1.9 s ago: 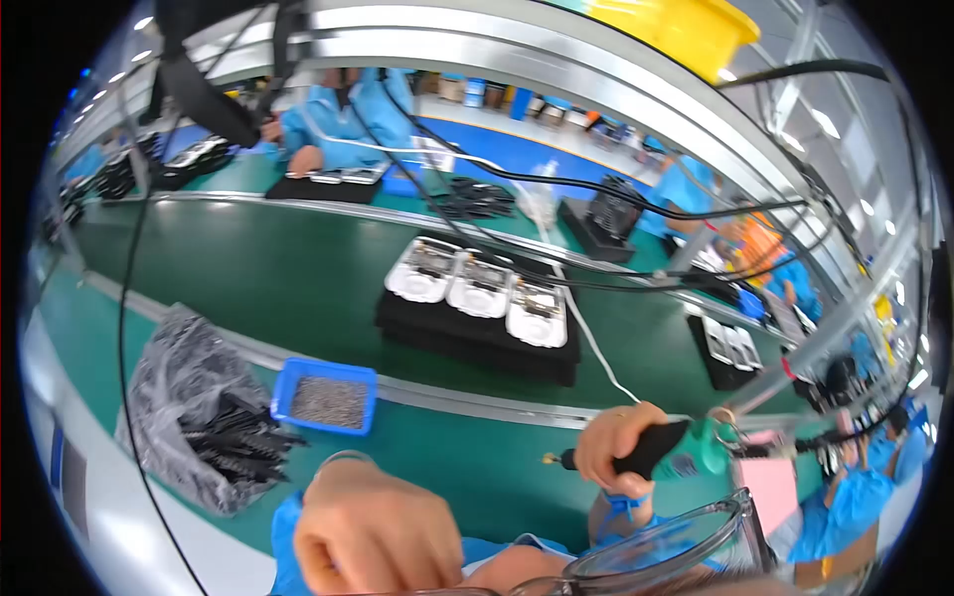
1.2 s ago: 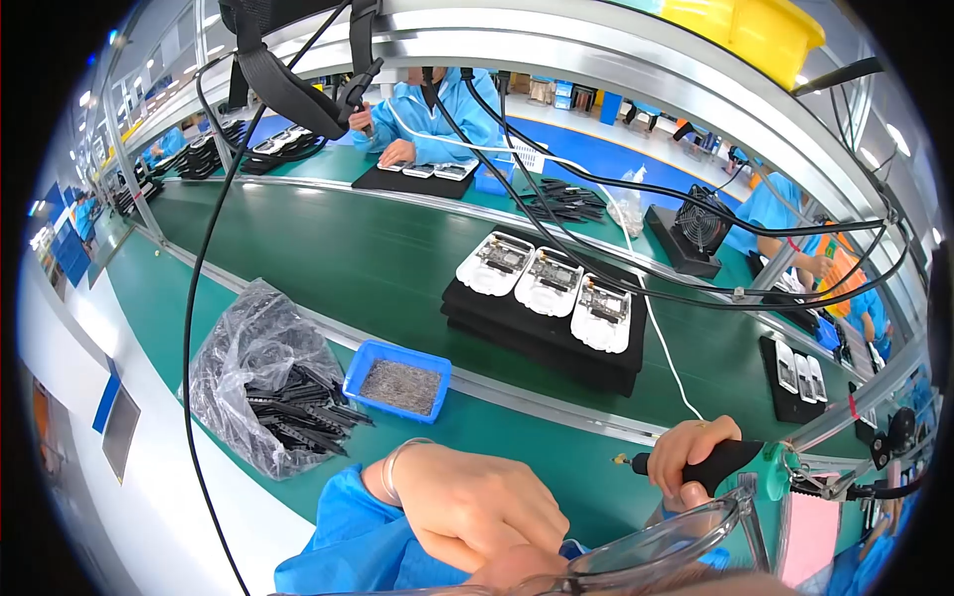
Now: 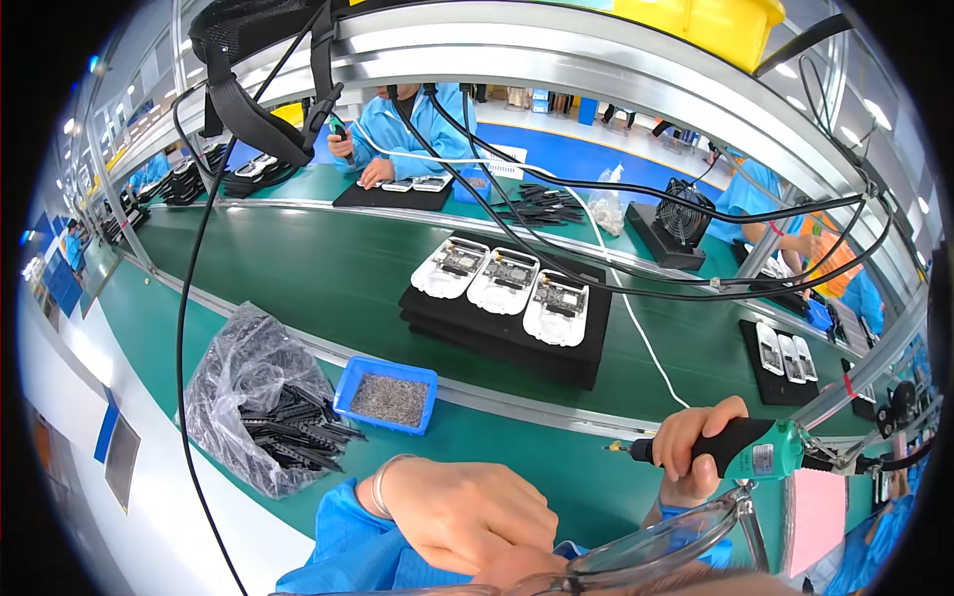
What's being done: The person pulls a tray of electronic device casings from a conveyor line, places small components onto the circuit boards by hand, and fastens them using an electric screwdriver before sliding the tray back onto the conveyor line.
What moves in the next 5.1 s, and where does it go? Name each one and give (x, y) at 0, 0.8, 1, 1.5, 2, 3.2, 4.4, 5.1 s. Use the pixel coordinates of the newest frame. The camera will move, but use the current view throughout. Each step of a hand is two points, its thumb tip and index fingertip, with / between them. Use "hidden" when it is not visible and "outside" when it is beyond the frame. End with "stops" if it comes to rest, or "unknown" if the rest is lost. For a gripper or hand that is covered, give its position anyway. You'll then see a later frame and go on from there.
green and black electric screwdriver: (730, 450) (750, 462) (738, 461) (759, 472) (765, 485) (784, 486) (785, 489) (791, 519)
left hand: (492, 583)/(515, 561) (504, 570)/(509, 557) (493, 573)/(511, 557) (530, 411)/(521, 414) (530, 387)/(531, 378) (595, 444)/(600, 437) (591, 431)/(590, 441) (595, 433)/(592, 442)
right hand: (701, 465)/(712, 425) (730, 474)/(739, 437) (719, 477)/(730, 439) (737, 496)/(755, 454) (747, 511)/(759, 470) (764, 507)/(776, 471) (769, 508)/(780, 476) (760, 547)/(776, 521)

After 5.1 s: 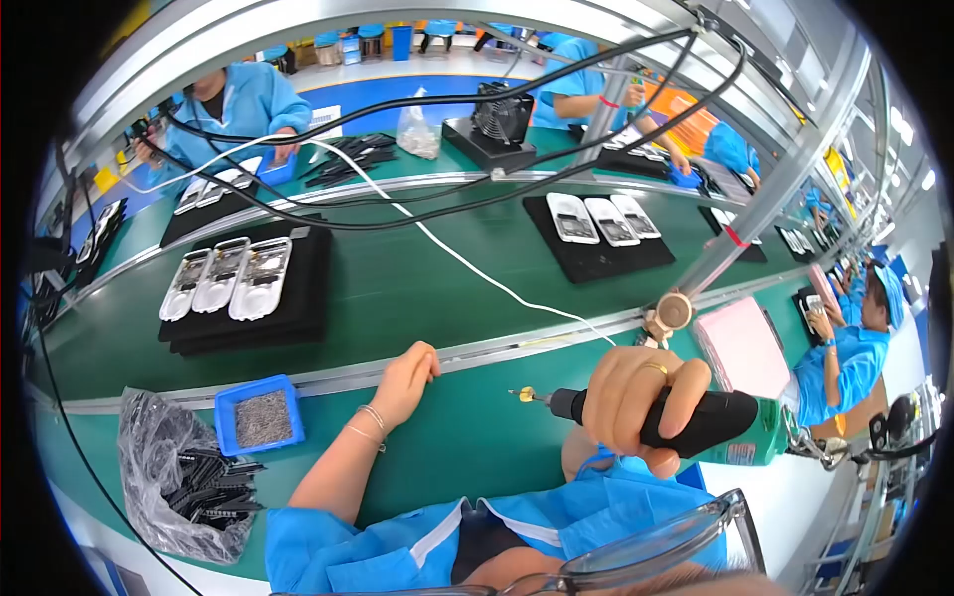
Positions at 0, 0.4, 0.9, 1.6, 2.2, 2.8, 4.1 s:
green and black electric screwdriver: (693, 422) (713, 430) (758, 420) (786, 411) (782, 395) (778, 394) (756, 376)
black tray with three white casings: (599, 234) (599, 234) (599, 234) (599, 234) (599, 234) (491, 310) (494, 447)
left hand: (429, 356)/(433, 367) (433, 357)/(441, 361) (484, 318)/(490, 318) (548, 269)/(543, 264) (552, 262)/(546, 259) (362, 264)/(370, 255) (547, 504)/(565, 479)
right hand: (652, 473)/(664, 433) (685, 483)/(694, 444) (737, 471)/(744, 433) (763, 458)/(770, 426) (758, 439)/(758, 403) (757, 441)/(763, 406) (744, 425)/(742, 393)

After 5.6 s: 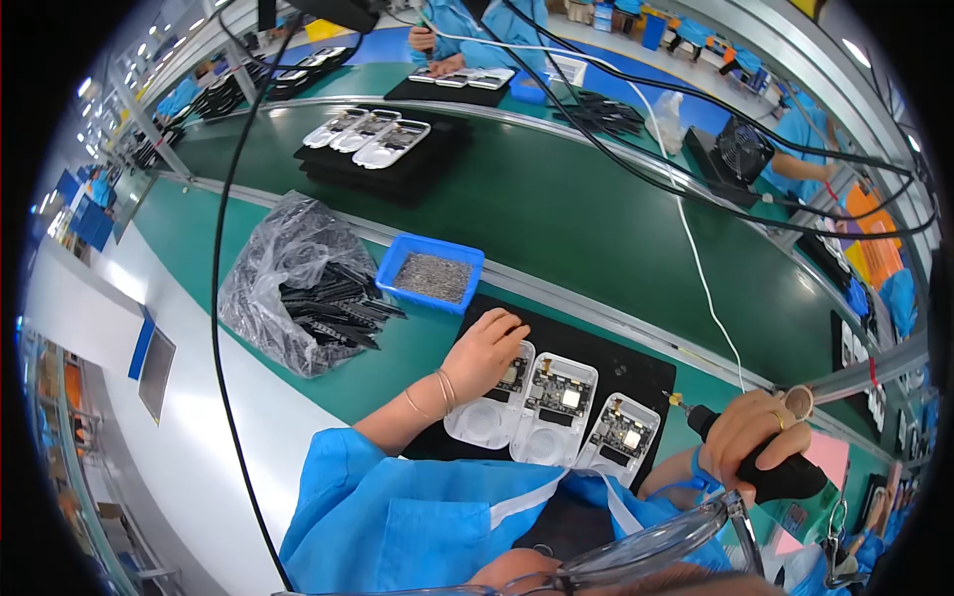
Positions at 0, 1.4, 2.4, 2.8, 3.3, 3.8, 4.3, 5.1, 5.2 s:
green and black electric screwdriver: (768, 466) (690, 347) (596, 288) (589, 283) (576, 275) (586, 287) (746, 372) (744, 409) (745, 410)
left hand: (517, 349)/(527, 332) (381, 300)/(390, 287) (517, 345)/(533, 330) (519, 343)/(532, 328) (520, 346)/(532, 329) (517, 342)/(534, 325) (445, 268)/(442, 265) (598, 409)/(600, 400) (602, 408)/(601, 397)
right hand: (729, 510)/(761, 464) (630, 352)/(645, 319) (548, 293)/(560, 269) (542, 288)/(554, 266) (531, 287)/(543, 270) (542, 295)/(552, 273) (689, 394)/(715, 329) (708, 428)/(718, 369) (705, 429)/(716, 370)

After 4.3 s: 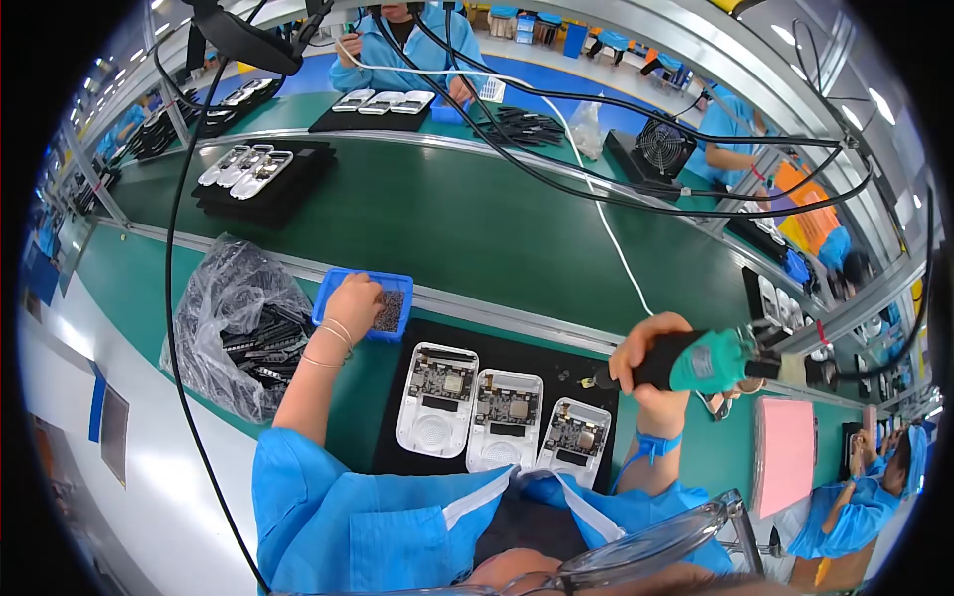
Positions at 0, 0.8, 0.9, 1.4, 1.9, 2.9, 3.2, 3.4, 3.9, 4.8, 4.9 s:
green and black electric screwdriver: (686, 362) (689, 397) (691, 398) (678, 412) (690, 397) (635, 336) (623, 334) (616, 333) (594, 328) (684, 349) (688, 349)
left hand: (378, 305)/(375, 302) (547, 421)/(547, 412) (551, 419)/(548, 409) (537, 433)/(542, 415) (304, 349)/(304, 343) (529, 387)/(537, 376) (531, 384)/(543, 372) (530, 388)/(544, 372) (530, 386)/(544, 371) (398, 292)/(393, 295) (379, 300)/(372, 301)
right hand: (632, 393)/(649, 328) (657, 421)/(657, 364) (654, 422)/(655, 366) (655, 441)/(649, 384) (657, 421)/(660, 367) (588, 349)/(594, 315) (577, 342)/(586, 312) (572, 342)/(581, 313) (551, 340)/(562, 321) (643, 350)/(647, 323) (646, 351)/(649, 322)

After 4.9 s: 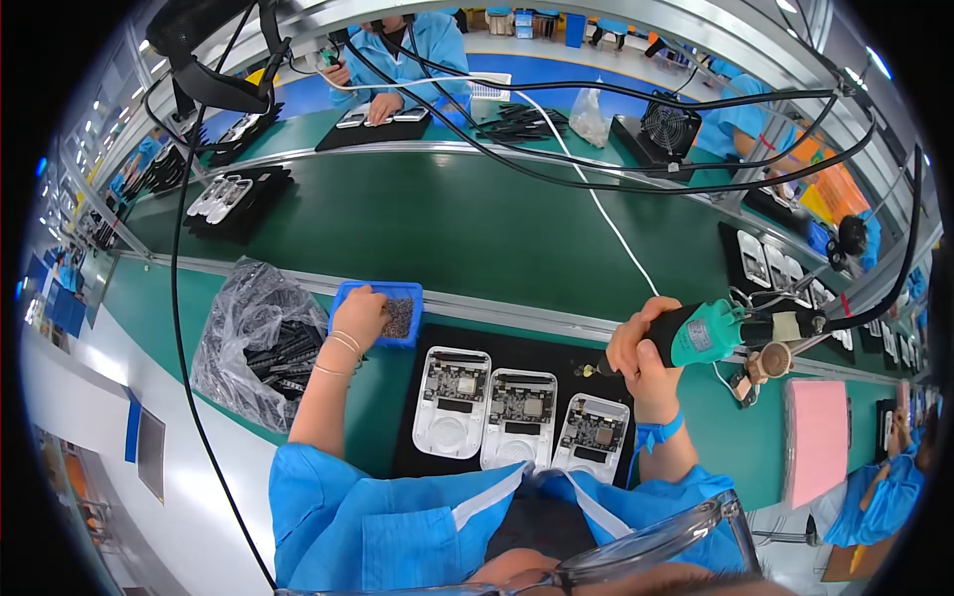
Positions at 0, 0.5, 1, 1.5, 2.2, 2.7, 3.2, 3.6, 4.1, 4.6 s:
green and black electric screwdriver: (686, 337) (675, 338) (679, 356) (666, 389) (673, 375) (725, 361) (725, 385) (718, 384) (708, 377) (695, 373)
left hand: (386, 309)/(380, 310) (383, 310)/(381, 306) (521, 403)/(526, 393) (545, 418)/(543, 410) (300, 367)/(299, 360) (288, 359)/(295, 340) (603, 413)/(611, 402) (618, 414)/(631, 404) stops
right hand: (640, 342)/(644, 311) (626, 345)/(634, 315) (636, 370)/(637, 329) (628, 411)/(628, 359) (644, 390)/(641, 345) (678, 371)/(683, 335) (681, 387)/(693, 360) (674, 386)/(687, 362) (666, 380)/(678, 359) (651, 377)/(664, 364)

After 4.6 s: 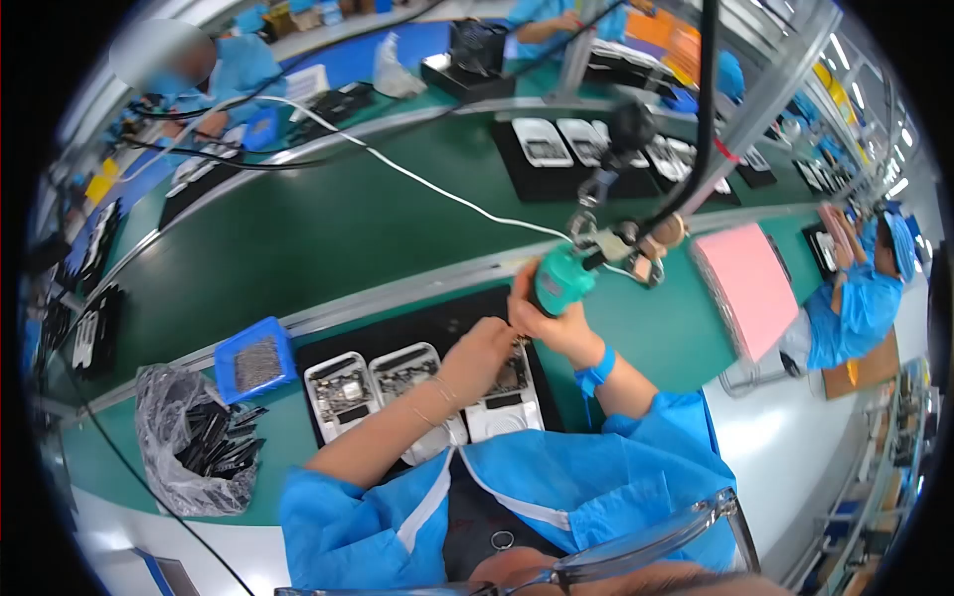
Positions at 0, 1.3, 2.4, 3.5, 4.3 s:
green and black electric screwdriver: (558, 283) (567, 302) (545, 321) (514, 297) (453, 293)
left hand: (511, 360)/(516, 344) (244, 360)/(242, 358) (461, 393)/(448, 384) (490, 433)/(485, 383) (490, 433)/(486, 384)
right hand: (510, 308)/(520, 288) (503, 332)/(508, 278) (491, 366)/(478, 314) (460, 328)/(466, 292) (420, 335)/(423, 315)

